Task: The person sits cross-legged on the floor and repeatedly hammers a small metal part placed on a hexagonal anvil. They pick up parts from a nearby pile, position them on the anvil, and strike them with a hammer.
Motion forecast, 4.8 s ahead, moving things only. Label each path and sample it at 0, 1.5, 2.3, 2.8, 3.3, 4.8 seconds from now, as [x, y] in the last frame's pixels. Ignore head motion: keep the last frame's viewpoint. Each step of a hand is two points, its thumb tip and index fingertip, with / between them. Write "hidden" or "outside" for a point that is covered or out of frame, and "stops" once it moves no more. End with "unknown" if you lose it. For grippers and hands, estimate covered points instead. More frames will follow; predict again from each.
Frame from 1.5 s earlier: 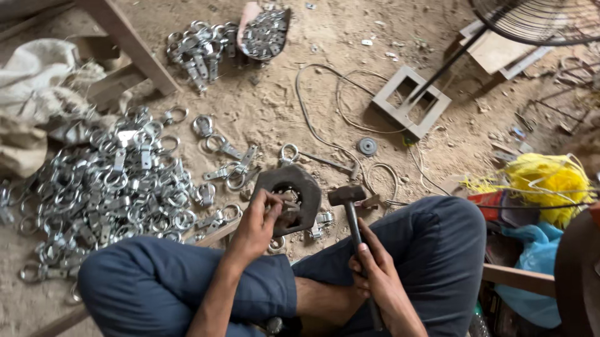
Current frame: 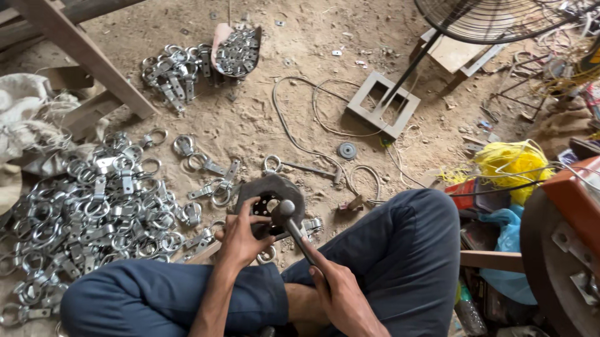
metal-handled hammer: [299, 237] [303, 215] [289, 240] [287, 237] [300, 236] [264, 189]
steel ring clamp: [264, 225] [270, 220] [268, 218] [271, 220] [270, 220] [264, 180]
left hand: [274, 242]/[256, 196] [275, 234]/[261, 210] [276, 234]/[262, 209] [276, 234]/[262, 210] [277, 234]/[267, 214] [266, 197]/[260, 171]
right hand: [312, 271]/[305, 236] [312, 260]/[313, 223] [303, 267]/[294, 233] [304, 267]/[294, 233] [311, 265]/[308, 235] [279, 209]/[270, 183]

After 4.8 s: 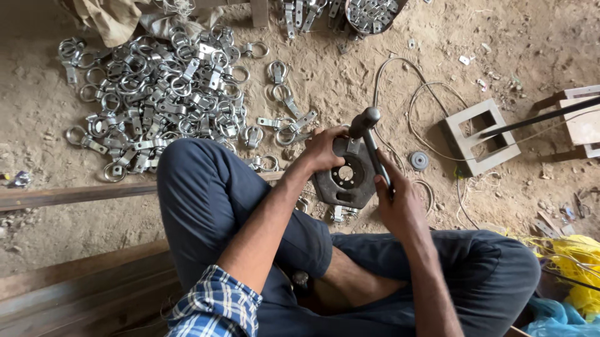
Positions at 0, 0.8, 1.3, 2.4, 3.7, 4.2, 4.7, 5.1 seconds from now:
metal-handled hammer: [372, 152] [380, 148] [368, 173] [370, 178] [387, 172] [355, 173] [369, 171] [358, 191]
steel ring clamp: [352, 144] [353, 143] [349, 138] [352, 144] [341, 144] [336, 135] [335, 140] [320, 120]
left hand: [345, 161]/[352, 135] [345, 162]/[350, 138] [343, 164]/[351, 137] [363, 158]/[358, 135] [323, 140]/[342, 130] [330, 127]/[337, 140] [348, 150]/[338, 129] [328, 123]/[328, 121]
right hand: [377, 177]/[381, 149] [383, 168]/[385, 142] [370, 202]/[375, 170] [373, 203]/[383, 176] [382, 195]/[392, 171] [359, 197]/[363, 168] [369, 199]/[377, 173] [365, 218]/[363, 184]

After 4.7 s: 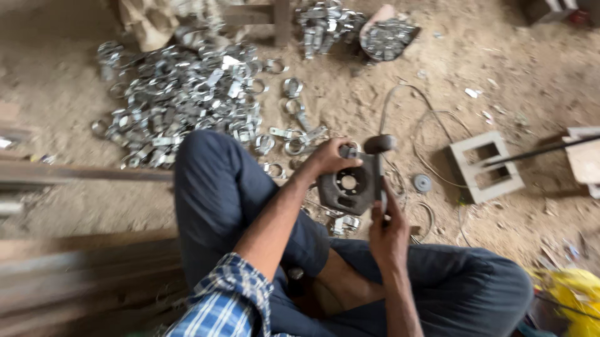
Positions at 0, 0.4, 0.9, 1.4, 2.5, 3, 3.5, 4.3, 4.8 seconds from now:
metal-handled hammer: [379, 171] [368, 187] [367, 204] stops
steel ring clamp: [348, 151] [336, 130] [368, 176] [374, 185] [370, 178] [373, 181] [371, 183] [357, 164] [338, 148]
small square metal plate: hidden hidden hidden [384, 193] [381, 180] [385, 187] [383, 191] [396, 183] hidden
left hand: [360, 160]/[351, 142] [343, 133]/[343, 132] [374, 186]/[380, 175] [383, 200]/[385, 190] [379, 191]/[381, 178] [377, 191]/[380, 181] [379, 191]/[381, 184] [369, 169]/[368, 162] [349, 147]/[349, 150]
right hand: [377, 204]/[386, 180] [372, 221]/[372, 189] [378, 207]/[389, 181] [389, 197]/[391, 188] [381, 198]/[388, 183] [385, 196]/[391, 185] [385, 196]/[388, 188] [403, 188]/[404, 183] [434, 114]/[441, 112]

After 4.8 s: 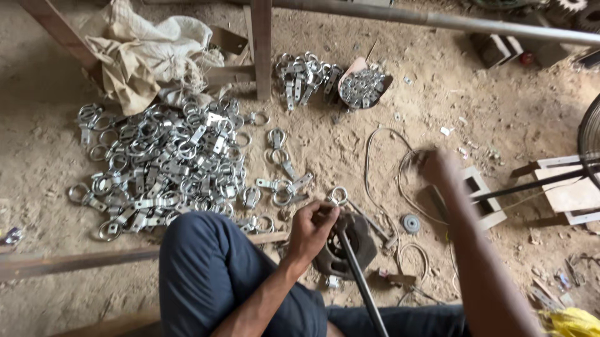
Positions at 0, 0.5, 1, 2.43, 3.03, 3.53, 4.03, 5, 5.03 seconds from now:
steel ring clamp: [326, 212] [316, 202] hidden hidden hidden hidden [339, 227] [367, 243] [367, 242]
small square metal plate with hole: hidden hidden hidden outside outside hidden hidden [392, 257] [391, 256]
left hand: [337, 211]/[338, 212] [326, 198]/[322, 191] [310, 210]/[306, 206] unknown
right hand: [417, 160]/[423, 157] [419, 225]/[419, 217] [377, 264]/[393, 238] [480, 334]/[494, 318] outside outside outside [396, 266]/[405, 250] [395, 267]/[406, 249]

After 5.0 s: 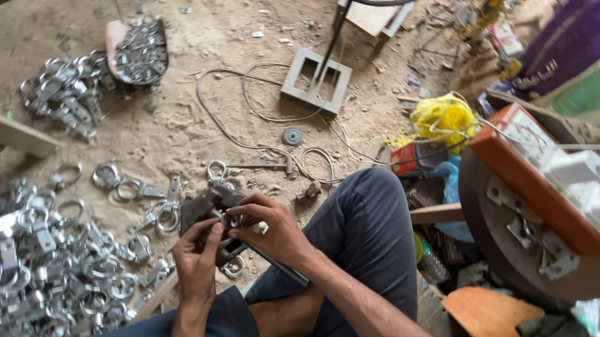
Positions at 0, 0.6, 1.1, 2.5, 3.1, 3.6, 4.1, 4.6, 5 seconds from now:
metal-handled hammer: [249, 242] [249, 242] [249, 242] [238, 223] [233, 228] [223, 232] [228, 240] [226, 241] [213, 248]
steel ring clamp: [217, 222] [227, 227] [230, 233] [209, 261] hidden hidden hidden hidden hidden
small square metal plate with hole: [232, 222] [241, 213] [244, 221] hidden hidden hidden hidden hidden hidden
left hand: [218, 228]/[220, 221] [241, 233]/[235, 212] [246, 237]/[238, 219] [220, 265]/[213, 259] outside outside outside outside outside/[258, 333]
right hand: [237, 230]/[232, 210] [247, 231]/[244, 211] [244, 240]/[242, 220] [245, 242]/[243, 213] [241, 249]/[237, 211] [236, 248]/[229, 208] [237, 254]/[228, 217] [241, 253]/[230, 220] [230, 264]/[210, 253]

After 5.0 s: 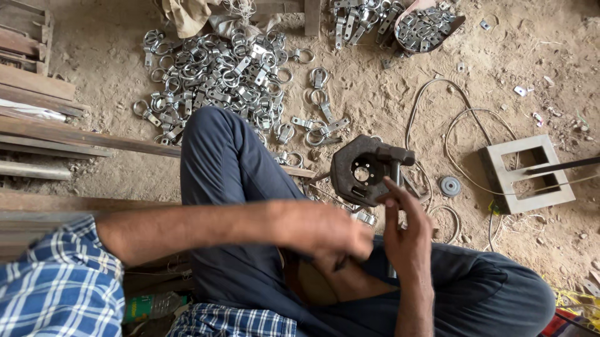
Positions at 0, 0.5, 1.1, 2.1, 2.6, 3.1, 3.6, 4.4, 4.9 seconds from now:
metal-handled hammer: [395, 183] [395, 183] [395, 183] [395, 183] [395, 183] [395, 183] [395, 183] [395, 183] [413, 195]
pointed steel punch: [343, 258] [405, 194] [425, 195] [427, 193] [418, 190] [398, 192] [393, 190] [382, 188] [394, 191]
left hand: [340, 258]/[352, 255] [396, 201]/[409, 172] [366, 198]/[372, 189] [374, 192]/[380, 182] [365, 197]/[375, 180] [364, 194]/[373, 174] [363, 192]/[373, 173] [385, 203]/[386, 181] [395, 205]/[395, 185]
right hand: [391, 199]/[389, 178] [391, 202]/[404, 190] [407, 196]/[452, 177] [413, 195]/[452, 181] [413, 197]/[445, 175] [397, 198]/[414, 177] [392, 194]/[407, 175] [400, 211]/[432, 175] [417, 208]/[415, 196]

